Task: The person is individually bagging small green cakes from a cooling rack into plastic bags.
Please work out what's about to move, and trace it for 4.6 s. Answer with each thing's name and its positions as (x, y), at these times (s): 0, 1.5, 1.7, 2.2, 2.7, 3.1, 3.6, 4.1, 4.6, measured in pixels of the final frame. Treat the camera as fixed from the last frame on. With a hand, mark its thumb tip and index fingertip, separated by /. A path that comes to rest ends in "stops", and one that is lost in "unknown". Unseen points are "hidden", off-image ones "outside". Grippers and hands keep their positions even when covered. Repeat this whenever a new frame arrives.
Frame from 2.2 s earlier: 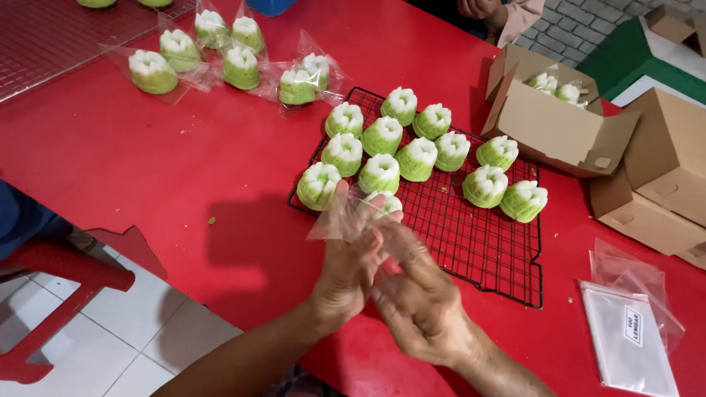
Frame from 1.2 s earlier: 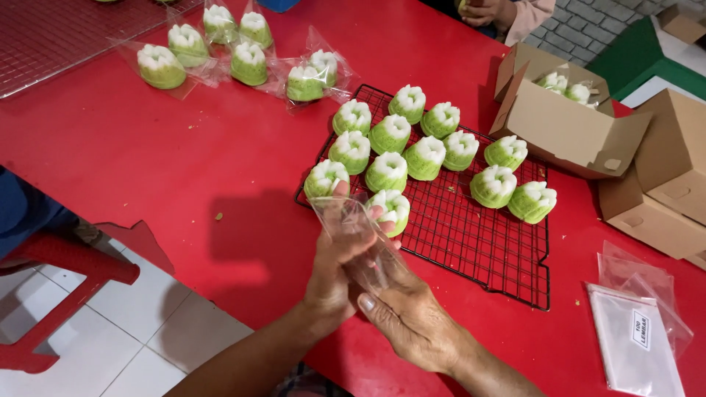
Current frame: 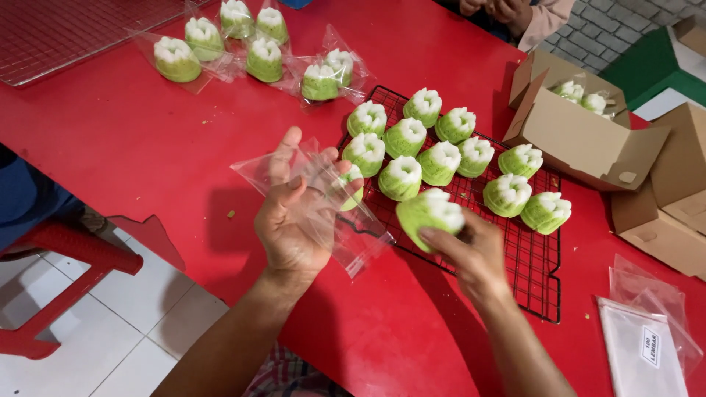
green cake with white top: (429, 218) (429, 244) (447, 228) (451, 216) (455, 206) (461, 202) (458, 204) (461, 205) (472, 199)
clear plastic bag: (312, 206) (363, 170) (379, 159) (405, 154) (403, 168) (412, 173) (427, 178) (436, 176) (443, 166)
left hand: (299, 181)/(295, 131) (377, 180)/(355, 114) (417, 235)/(363, 157) (404, 223)/(402, 180) (419, 220)/(422, 214) (426, 212)/(421, 221) (424, 201)/(421, 211) (430, 203)/(421, 214) (438, 197)/(443, 175)
right hand: (421, 231)/(430, 216) (426, 274)/(431, 224) (440, 250)/(448, 215) (435, 231)/(455, 214) (432, 219)/(465, 206) (428, 217)/(484, 193) (429, 219)/(481, 178) (432, 216)/(476, 188) (440, 218)/(469, 183)

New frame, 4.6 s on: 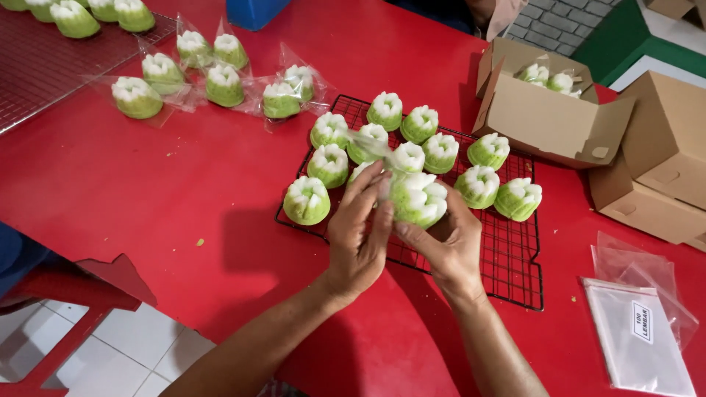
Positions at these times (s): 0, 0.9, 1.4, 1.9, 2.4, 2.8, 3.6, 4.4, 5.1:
green cake with white top: (417, 201) (418, 200) (424, 198) (438, 195) (437, 186) (433, 187) (436, 191) (439, 190) (428, 193)
clear plastic bag: (392, 171) (402, 174) (414, 174) (431, 175) (433, 173) (432, 177) (431, 181) (434, 186) (428, 193)
left hand: (386, 203)/(390, 180) (396, 207)/(393, 202) (407, 204)/(405, 196) (434, 214)/(430, 200) (427, 214)/(435, 182) (434, 221)/(442, 194) (422, 222)/(434, 195) (429, 224)/(434, 190) (418, 205)/(419, 171)
right hand: (399, 222)/(425, 183) (399, 217)/(433, 189) (409, 213)/(444, 177) (422, 205)/(449, 188) (423, 204)/(438, 180) (424, 209)/(435, 184) (420, 211)/(431, 192) (417, 200)/(441, 176) (412, 205)/(435, 178)

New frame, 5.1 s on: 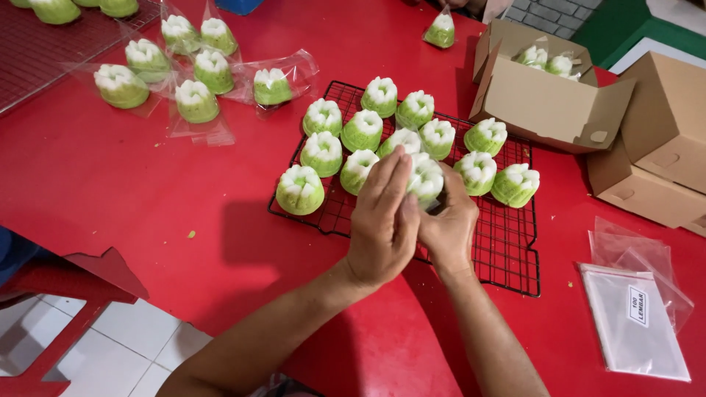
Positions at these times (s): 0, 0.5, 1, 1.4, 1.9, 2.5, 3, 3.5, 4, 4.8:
green cake with white top: (421, 180) (424, 180) (410, 204) (404, 203) (418, 183) (414, 183) (417, 181) (398, 179) (394, 188) (395, 192)
clear plastic bag: (421, 180) (426, 191) (415, 211) (410, 208) (421, 193) (416, 192) (421, 193) (399, 190) (400, 204) (413, 199)
left hand: (411, 192)/(412, 157) (450, 234)/(400, 152) (347, 144)/(356, 154) (397, 147)/(399, 165) (456, 236)/(399, 129) (428, 223)/(429, 169) (401, 251)/(382, 154) (421, 230)/(386, 158) (379, 220)/(327, 153) (364, 167)/(373, 171)
right hand: (406, 192)/(429, 164) (416, 197)/(435, 159) (407, 226)/(396, 187) (407, 218)/(396, 175) (412, 201)/(418, 164) (403, 197)/(428, 155) (415, 201)/(431, 155) (403, 204)/(422, 164) (436, 191)/(427, 167) (439, 206)/(441, 190)

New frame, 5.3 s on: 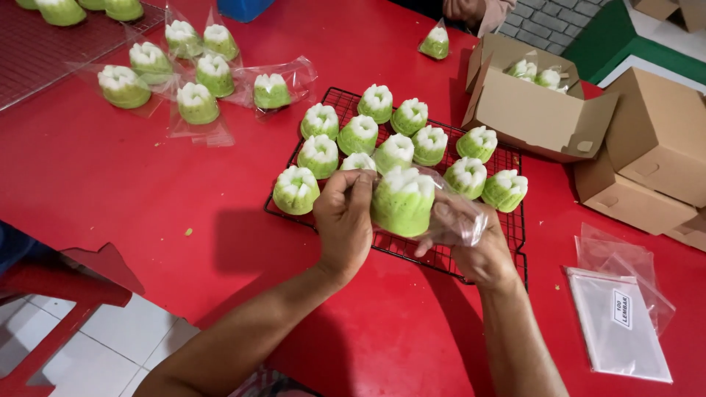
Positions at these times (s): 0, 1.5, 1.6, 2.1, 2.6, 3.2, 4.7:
green cake with white top: (403, 202) (411, 204) (408, 212) (401, 211) (403, 215) (409, 224) (413, 209)
clear plastic bag: (419, 206) (413, 213) (409, 216) (401, 211) (402, 229) (408, 232) (420, 209)
left hand: (364, 174)/(374, 179) (435, 248)/(415, 197) (422, 247)/(409, 204) (408, 228)/(412, 214) (397, 216)/(410, 192) (407, 217)/(420, 211) (454, 266)/(452, 249)
right hand: (441, 212)/(423, 189) (407, 231)/(428, 193) (406, 234)/(421, 200) (402, 240)/(419, 207) (408, 234)/(418, 206) (443, 229)/(425, 224) (414, 227)/(425, 198)

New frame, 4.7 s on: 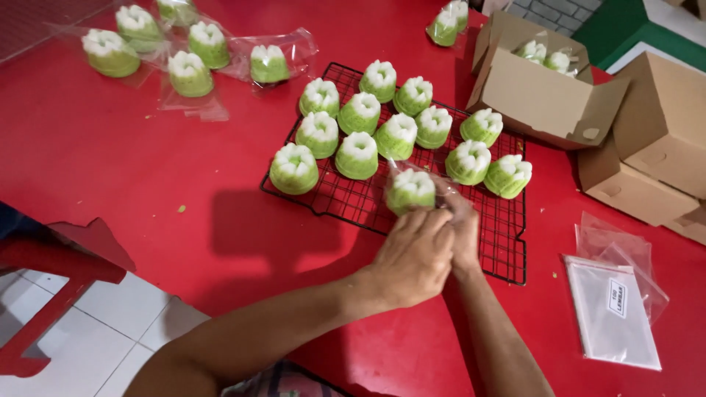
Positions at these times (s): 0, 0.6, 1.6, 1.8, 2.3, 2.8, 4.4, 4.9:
green cake with white top: (411, 193) (466, 179) (404, 180) (388, 167) (339, 156) (297, 193) (288, 67) (276, 57)
clear plastic bag: (419, 193) (477, 189) (406, 176) (387, 163) (329, 174) (280, 210) (291, 62) (285, 56)
left hand: (451, 252)/(450, 234) (466, 193)/(406, 137) (457, 199)/(466, 200) (444, 182)/(448, 183) (243, 144)/(253, 126) (244, 173)/(256, 160) (261, 68)/(263, 71) (265, 50)/(254, 35)
right hand: (412, 211)/(425, 181) (480, 211)/(477, 169) (431, 187)/(436, 146) (411, 181)/(416, 141) (334, 184)/(342, 143) (283, 220)/(287, 195) (456, 270)/(445, 253) (533, 289)/(537, 274)

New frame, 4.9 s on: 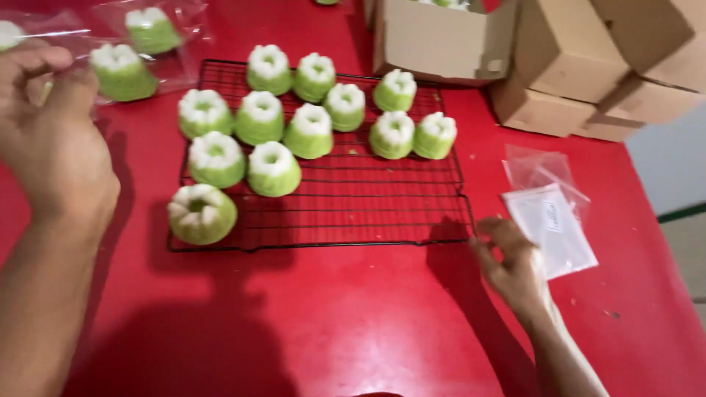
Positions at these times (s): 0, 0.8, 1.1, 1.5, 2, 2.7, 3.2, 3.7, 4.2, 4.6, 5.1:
labelled pack of plastic bags: (549, 229) (549, 229) (549, 229) (549, 229) (549, 229) (531, 208) (573, 200) (667, 195) (621, 194) (565, 215) (622, 241)
clear plastic bag: (555, 190) (545, 181) (545, 178) (565, 178) (597, 193) (491, 269) (545, 347) (564, 327) (541, 198) (530, 179) (514, 272)
left hand: (94, 79)/(65, 66) (459, 235)/(467, 242) (479, 242)/(485, 248) (476, 236)/(475, 244) (499, 204)/(460, 144) (456, 195)/(454, 196) (492, 330)/(488, 334) (505, 301)/(506, 302) (504, 186)/(504, 185) (484, 174)/(484, 179) (483, 252)/(477, 245)
right hand: (478, 242)/(477, 227) (551, 185)/(558, 176) (565, 196)/(566, 188) (611, 175)/(599, 168) (633, 178)/(625, 177) (519, 247)/(528, 225) (594, 223)/(581, 215) outside/(699, 229) (637, 222)/(635, 214) (525, 225)/(530, 210) (512, 208)/(510, 200)

